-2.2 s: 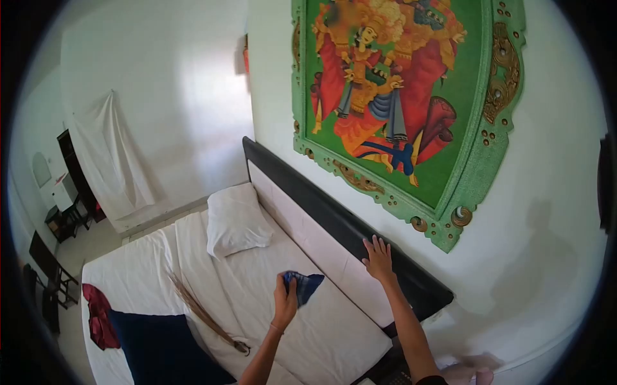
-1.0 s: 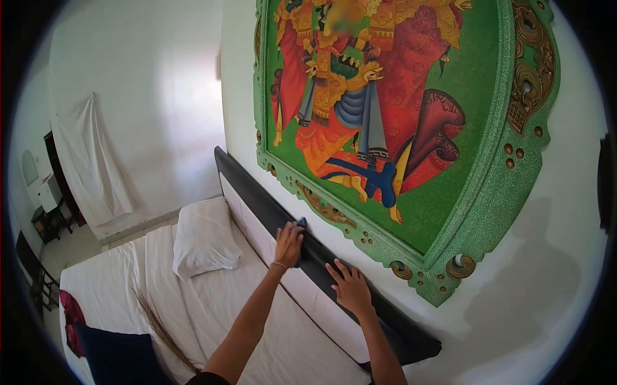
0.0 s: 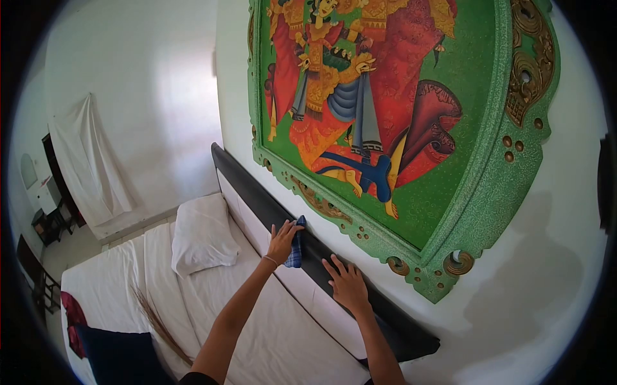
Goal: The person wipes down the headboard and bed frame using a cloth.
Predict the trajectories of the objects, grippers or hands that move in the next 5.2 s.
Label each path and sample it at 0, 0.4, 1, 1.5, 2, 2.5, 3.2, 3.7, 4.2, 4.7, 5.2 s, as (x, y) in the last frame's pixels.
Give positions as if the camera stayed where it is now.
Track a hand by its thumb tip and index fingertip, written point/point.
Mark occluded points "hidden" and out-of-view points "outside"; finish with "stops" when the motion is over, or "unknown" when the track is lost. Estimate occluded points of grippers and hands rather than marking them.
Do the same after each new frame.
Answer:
blue plaid cloth: (295, 244) (308, 257) (306, 255) (303, 247) (298, 243) (287, 232) (307, 253) (319, 276) (332, 281) (343, 290) (359, 304)
left hand: (286, 239)/(300, 228) (297, 250)/(316, 243) (301, 247)/(315, 239) (302, 232)/(300, 223) (298, 238)/(304, 228) (289, 224)/(292, 216) (311, 246)/(315, 238) (322, 261)/(329, 240) (327, 256)/(330, 238) (332, 279)/(335, 264) (345, 296)/(358, 280)
right hand: (332, 283)/(326, 260) (332, 283)/(326, 261) (331, 283)/(325, 261) (331, 283)/(325, 261) (331, 282)/(324, 261) (331, 282)/(324, 260) (332, 282)/(330, 257) (321, 274)/(327, 247) (331, 289)/(340, 265) (340, 303)/(350, 278) (350, 312)/(367, 289)

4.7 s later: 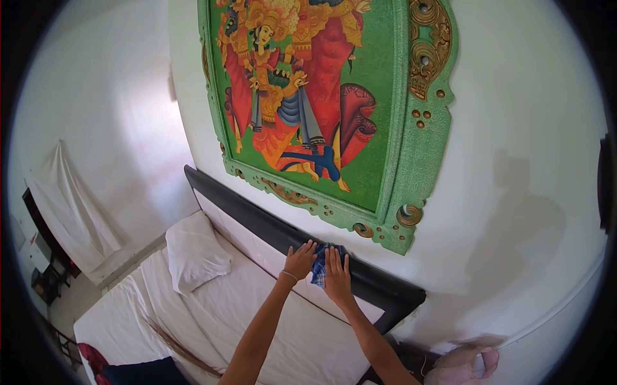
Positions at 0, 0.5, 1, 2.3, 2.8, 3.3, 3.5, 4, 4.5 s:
blue plaid cloth: (326, 263) (343, 272) (375, 289) (402, 303) (392, 299) (401, 298) (385, 294) (392, 295) (409, 304)
left hand: (315, 257)/(314, 244) (329, 268)/(337, 253) (336, 267)/(336, 251) (346, 269)/(334, 251) stops
right hand: (327, 275)/(329, 251) (338, 281)/(345, 257) (370, 298)/(383, 275) (394, 312)/(412, 291) (384, 308)/(399, 285) (391, 305)/(413, 285) (376, 306)/(393, 282) (383, 305)/(405, 281) (403, 316)/(421, 292)

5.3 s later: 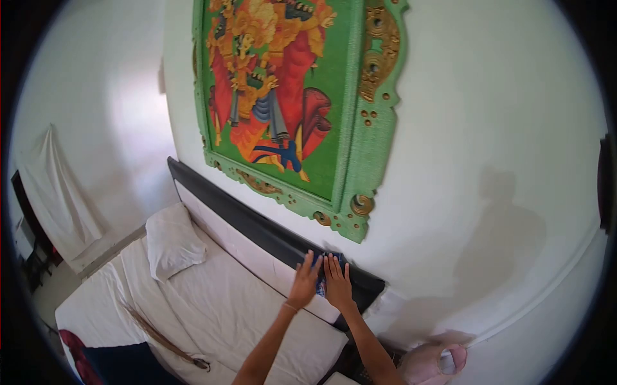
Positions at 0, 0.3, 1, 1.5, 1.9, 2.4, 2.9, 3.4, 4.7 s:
blue plaid cloth: (328, 271) (311, 262) (283, 251) (261, 239) (265, 237) (246, 234) (246, 232) (259, 253) (229, 225)
left hand: (313, 276)/(319, 257) (316, 277)/(316, 252) (286, 247)/(271, 246) (263, 232)/(251, 229) (264, 235)/(254, 234) (241, 227)/(237, 231) (245, 229)/(237, 228) (256, 248)/(252, 252) (231, 221)/(224, 218)
right hand: (323, 283)/(327, 258) (318, 269)/(314, 249) (327, 252)/(323, 249) (326, 251)/(322, 249) (326, 252)/(321, 249) (325, 252)/(321, 249) stops

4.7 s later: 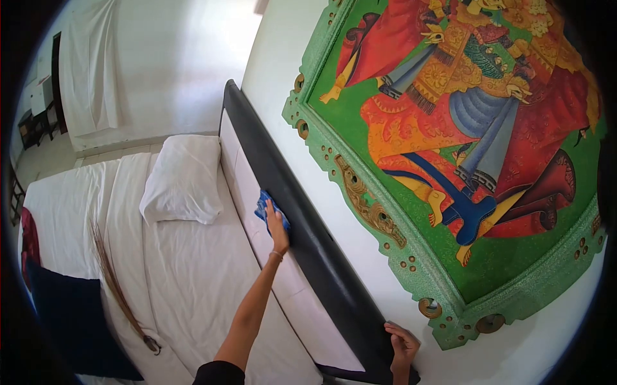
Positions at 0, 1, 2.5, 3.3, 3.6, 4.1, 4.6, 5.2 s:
blue plaid cloth: (271, 213) (311, 248) (355, 305) (354, 304) (354, 304) (344, 295) (346, 291) (333, 281)
left hand: (277, 212)/(269, 199) (329, 261)/(325, 238) (369, 324)/(373, 306) (367, 323)/(372, 304) (368, 323)/(373, 304) (360, 317)/(365, 297) (358, 316)/(365, 298) (348, 305)/(354, 282)

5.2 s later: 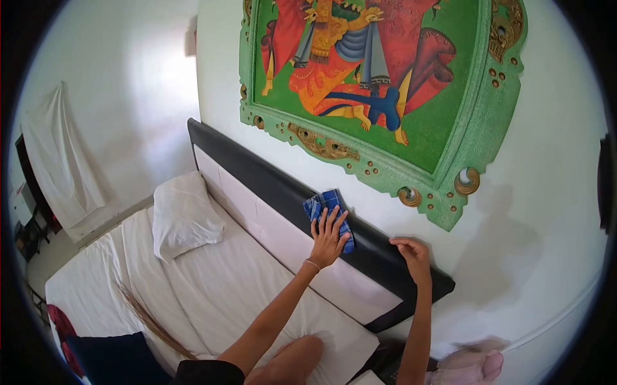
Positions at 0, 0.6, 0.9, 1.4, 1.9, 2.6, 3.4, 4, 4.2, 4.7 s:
blue plaid cloth: (328, 219) (277, 195) (280, 210) (260, 203) (261, 207) (267, 217) (271, 237) (277, 251) (288, 261) (299, 248)
left hand: (349, 234)/(345, 214) (291, 195)/(280, 181) (293, 210)/(280, 198) (267, 196)/(257, 190) (266, 200)/(256, 195) (272, 210)/(263, 206) (267, 224)/(263, 227) (276, 249)/(272, 241) (292, 261)/(282, 251) (302, 235)/(295, 238)

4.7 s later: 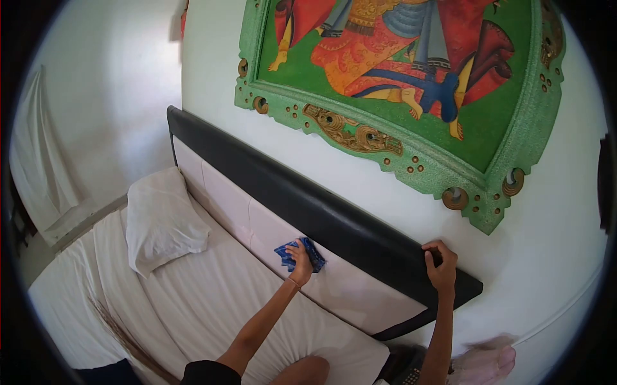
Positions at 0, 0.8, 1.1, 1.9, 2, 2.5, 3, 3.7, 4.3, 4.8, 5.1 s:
blue plaid cloth: (300, 256) (332, 219) (366, 227) (377, 242) (392, 254) (405, 263) (417, 274) (365, 286) (354, 283) (410, 311) (402, 304)
left hand: (304, 241)/(293, 244) (358, 243)/(352, 217) (385, 255)/(386, 232) (345, 219)/(353, 205) (348, 223)/(353, 207) (358, 235)/(355, 209) (356, 237)/(357, 208) unknown
right hand: (428, 251)/(427, 251) (428, 253)/(429, 249) (429, 254)/(429, 250) (358, 252)/(376, 225) (374, 263)/(395, 236) (389, 268)/(409, 245) (402, 280)/(420, 261) (350, 289)/(363, 274) (356, 293)/(350, 273) (398, 312)/(420, 304) (389, 305)/(411, 296)

